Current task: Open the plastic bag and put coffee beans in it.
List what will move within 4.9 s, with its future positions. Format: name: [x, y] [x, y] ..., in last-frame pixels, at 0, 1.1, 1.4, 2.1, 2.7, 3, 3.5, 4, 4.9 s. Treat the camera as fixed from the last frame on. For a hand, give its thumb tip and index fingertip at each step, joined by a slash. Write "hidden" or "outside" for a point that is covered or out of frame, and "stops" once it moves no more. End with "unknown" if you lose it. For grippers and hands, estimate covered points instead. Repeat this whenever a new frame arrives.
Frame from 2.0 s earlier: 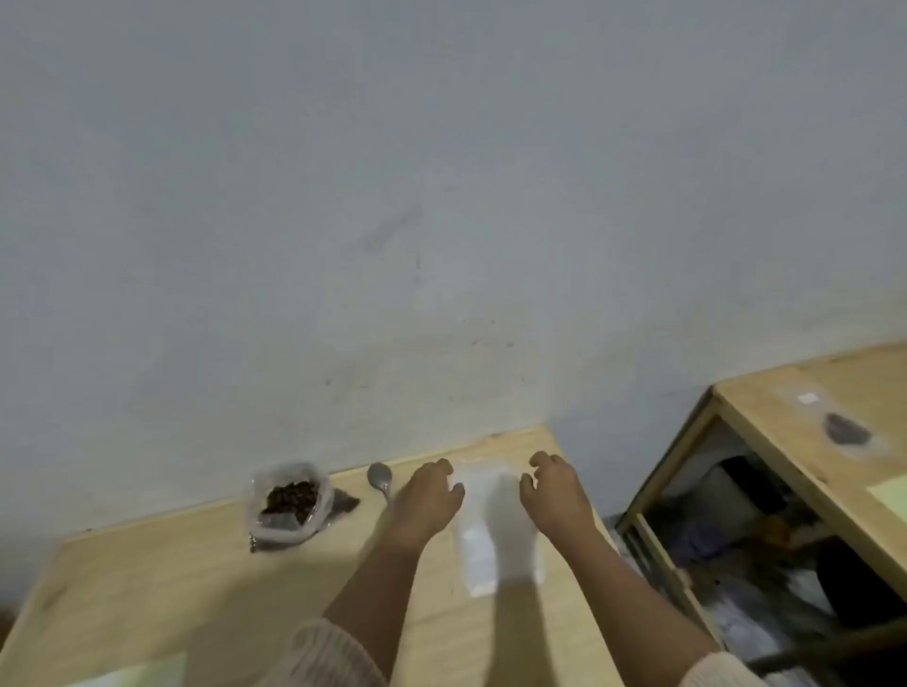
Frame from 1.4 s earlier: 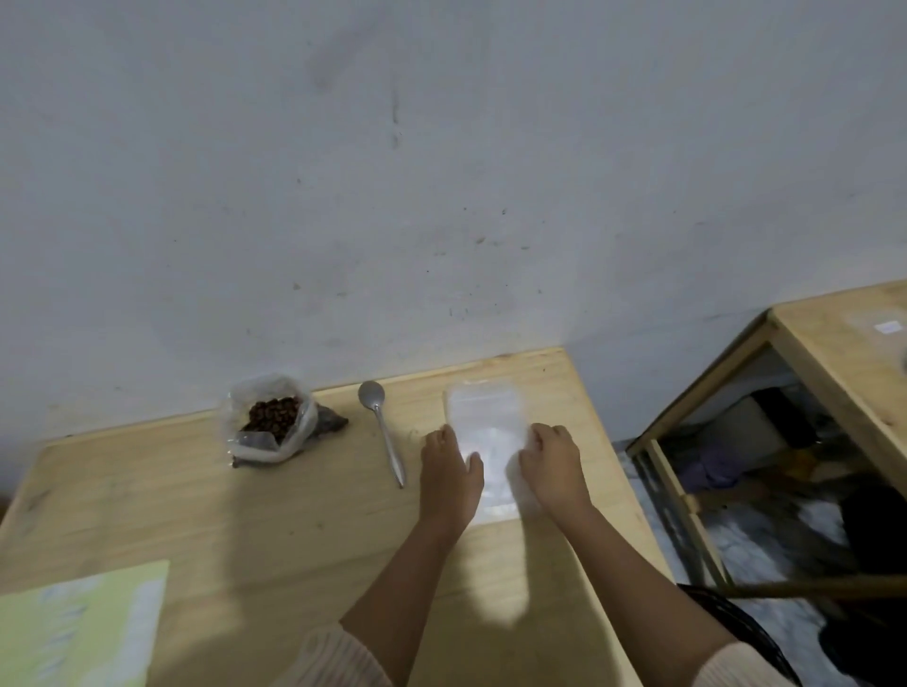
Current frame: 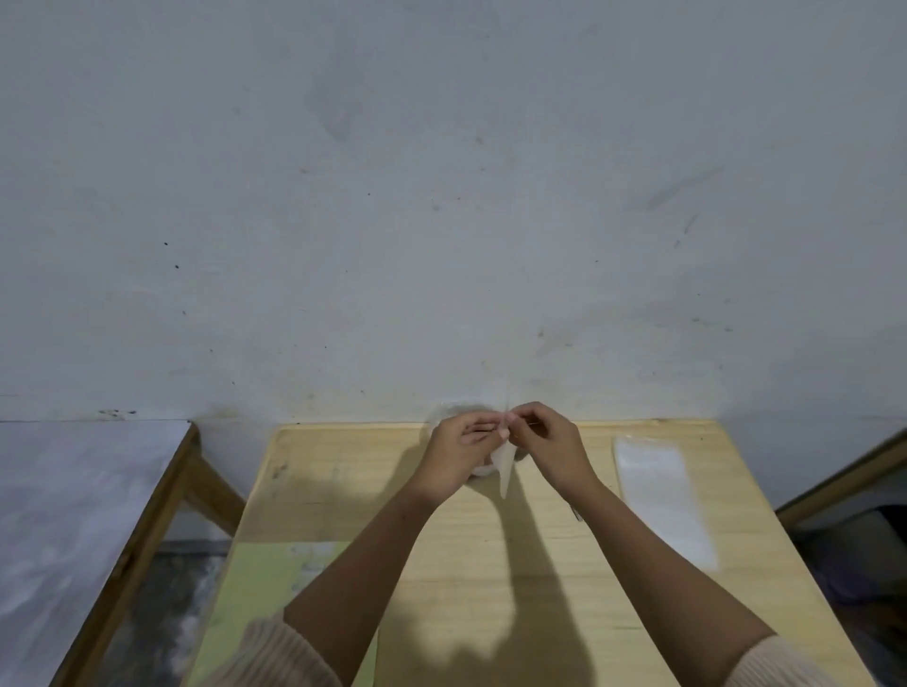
clear zip-lock plastic bag: [506, 450] [498, 445] [498, 451] [493, 445] [486, 447] [499, 458] [516, 464] [509, 453] [510, 431]
left hand: [506, 430]/[511, 420] [500, 431]/[502, 418] [495, 437]/[502, 425] [467, 435]/[463, 458] [474, 433]/[477, 455] [482, 434]/[483, 436] [485, 438]/[509, 425] [474, 424]/[491, 405] [543, 472]/[496, 359]
right hand: [511, 418]/[506, 426] [498, 406]/[505, 416] [505, 417]/[507, 424] [526, 432]/[515, 442] [491, 423]/[476, 435] [499, 434]/[491, 433] [520, 434]/[511, 435] [537, 424]/[518, 427] [531, 423]/[510, 432]

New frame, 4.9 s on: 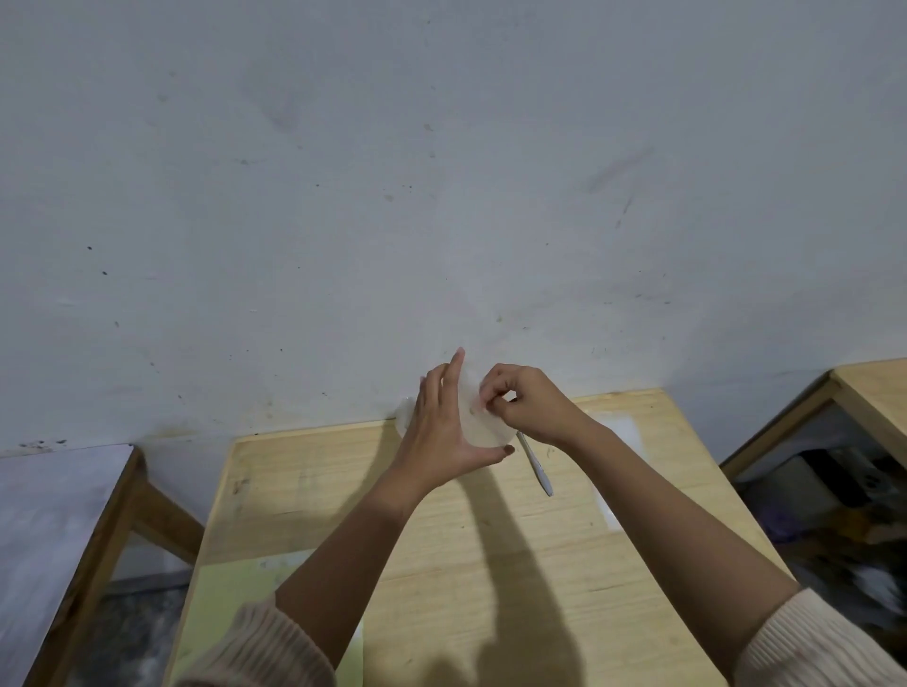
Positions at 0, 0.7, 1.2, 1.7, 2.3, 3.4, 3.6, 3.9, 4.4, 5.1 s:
clear zip-lock plastic bag: [479, 414] [468, 426] [448, 421] [451, 414] [471, 406] [413, 451] [412, 464] [409, 470] [387, 446] [398, 461]
metal spoon: [531, 456] [531, 456] [531, 456] [531, 456] [531, 456] [531, 456] [521, 433] [519, 427] [495, 406] [476, 428]
left hand: [513, 451]/[460, 346] [490, 460]/[456, 365] [468, 456]/[433, 367] [477, 442]/[430, 362] [509, 432]/[454, 361] [449, 460]/[413, 399] [445, 476]/[410, 416] [442, 480]/[402, 418] [422, 460]/[376, 399] [427, 479]/[394, 408]
right hand: [498, 404]/[479, 415] [494, 413]/[483, 427] [462, 411]/[454, 415] [475, 402]/[463, 404] [493, 389]/[475, 397] [526, 421]/[526, 425] [530, 460]/[538, 455] [539, 451]/[537, 458] [530, 399]/[518, 405] [505, 416]/[494, 423]

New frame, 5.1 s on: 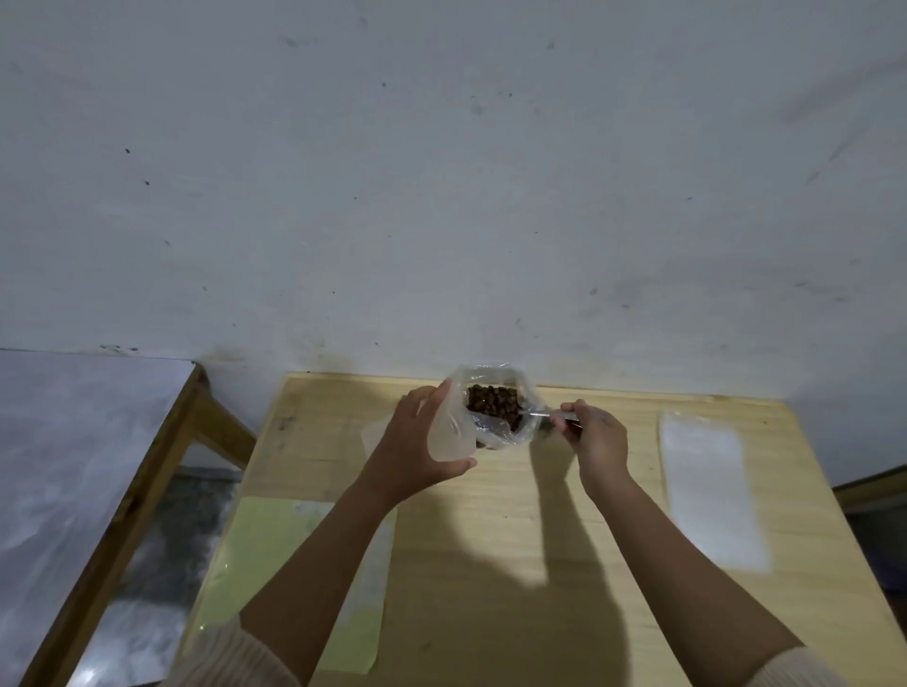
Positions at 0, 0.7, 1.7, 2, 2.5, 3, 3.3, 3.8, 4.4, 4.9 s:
clear zip-lock plastic bag: [445, 436] [472, 439] [457, 440] [464, 439] [461, 438] [462, 442] [464, 440] [462, 433] [448, 434] [468, 435]
metal spoon: [540, 415] [563, 418] [543, 411] [547, 414] [544, 402] [512, 420] [547, 412] [523, 413] stops
left hand: [474, 463]/[448, 376] [501, 479]/[478, 392] [483, 470]/[465, 395] [492, 471]/[470, 399] [487, 468]/[468, 391] [488, 470]/[471, 397] [488, 469]/[469, 393] [492, 468]/[470, 393] [479, 457]/[451, 384] [504, 462]/[471, 388]
right hand: [577, 405]/[563, 412] [619, 400]/[603, 407] [585, 411]/[572, 409] [590, 405]/[573, 407] [580, 401]/[564, 402] [546, 420]/[531, 418] [592, 408]/[577, 408] [566, 403]/[548, 404] [549, 412]/[539, 413] [483, 437]/[480, 442]

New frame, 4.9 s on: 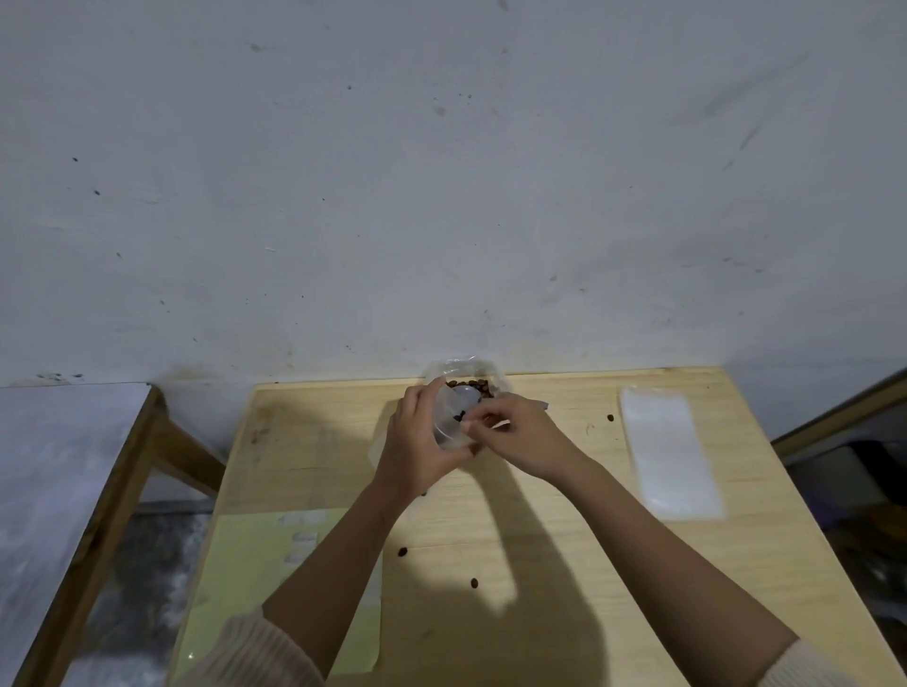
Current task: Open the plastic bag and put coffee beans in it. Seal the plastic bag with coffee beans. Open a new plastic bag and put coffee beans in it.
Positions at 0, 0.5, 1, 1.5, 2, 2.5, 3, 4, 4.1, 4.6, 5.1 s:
clear zip-lock plastic bag: [449, 424] [474, 440] [490, 409] [497, 415] [503, 427] [563, 463] [573, 538] [559, 536] stops
clear zip-lock plastic bag: hidden [678, 445] [678, 445] [678, 445] [678, 445] [678, 445] [678, 445] [678, 445] [683, 444] [729, 437] [643, 419]
left hand: [486, 444]/[447, 379] [461, 410]/[439, 368] [461, 348]/[453, 334] [481, 368]/[473, 361] [479, 380]/[479, 370] [554, 426]/[547, 406] [551, 478]/[553, 471] [659, 461]/[632, 437] [665, 460]/[636, 428] [677, 440]/[676, 412] [585, 365]/[590, 340]
right hand: [465, 424]/[462, 429] [502, 387]/[503, 400] [521, 351]/[526, 342] [505, 369]/[507, 365] [542, 383]/[545, 387] [574, 431]/[580, 422] [591, 483]/[595, 486] [692, 453]/[691, 428] [694, 456]/[692, 430] [733, 424]/[742, 406] [649, 366]/[646, 329]

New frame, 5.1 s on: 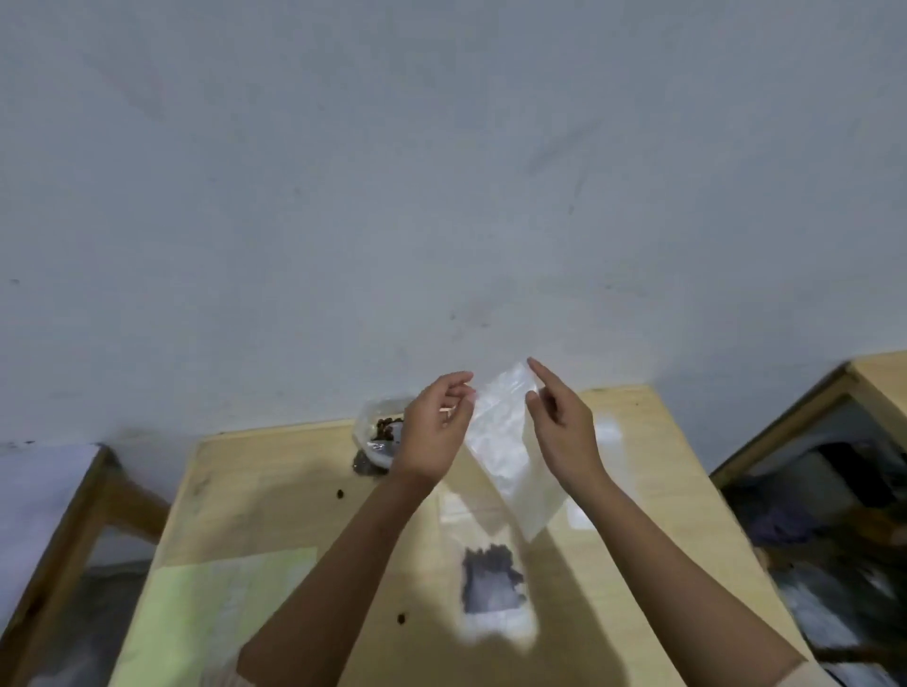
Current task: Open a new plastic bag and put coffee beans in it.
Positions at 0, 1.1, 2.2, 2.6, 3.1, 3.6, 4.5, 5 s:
clear zip-lock plastic bag: [510, 443] [305, 460] [315, 448] [319, 448] [326, 458] [325, 436] [340, 440] [329, 445]
left hand: [470, 396]/[472, 373] [339, 442]/[338, 413] [343, 428]/[341, 408] [343, 426]/[344, 418] [340, 432]/[343, 449] [341, 430]/[340, 450] [394, 469]/[336, 373] [381, 477]/[344, 393]
right hand: [532, 392]/[528, 358] [331, 393]/[335, 379] [343, 386]/[350, 372] [343, 388]/[340, 384] [363, 424]/[352, 427] [383, 415]/[380, 409] [376, 421]/[354, 428] [338, 446]/[344, 441]

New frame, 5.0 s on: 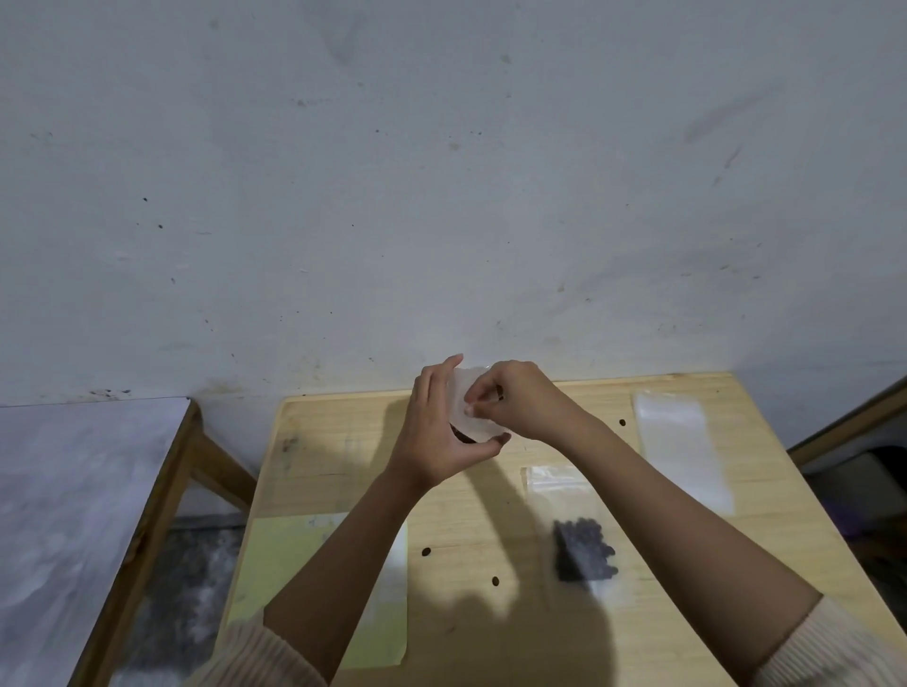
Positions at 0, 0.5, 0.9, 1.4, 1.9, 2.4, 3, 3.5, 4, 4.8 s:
clear zip-lock plastic bag: [471, 404] [452, 408] [427, 433] [452, 433] [462, 438] [466, 436] [465, 437] [462, 441] stops
metal spoon: hidden hidden [504, 405] [512, 380] [522, 403] [534, 392] [527, 386] [515, 403] [517, 407] [530, 388]
left hand: [507, 440]/[465, 356] [489, 432]/[451, 365] [455, 455]/[420, 376] [481, 449]/[442, 394] [486, 456]/[455, 397] [488, 453]/[460, 393] [490, 458]/[463, 397] [484, 462]/[461, 400] [487, 463]/[461, 401] [489, 468]/[463, 401]
right hand: [464, 407]/[465, 404] [440, 423]/[455, 398] [528, 386]/[528, 379] [524, 375]/[518, 381] [541, 393]/[529, 400] [564, 386]/[556, 386] [565, 371]/[554, 379] [538, 401]/[526, 401] [548, 405]/[538, 401] [564, 384]/[550, 385]

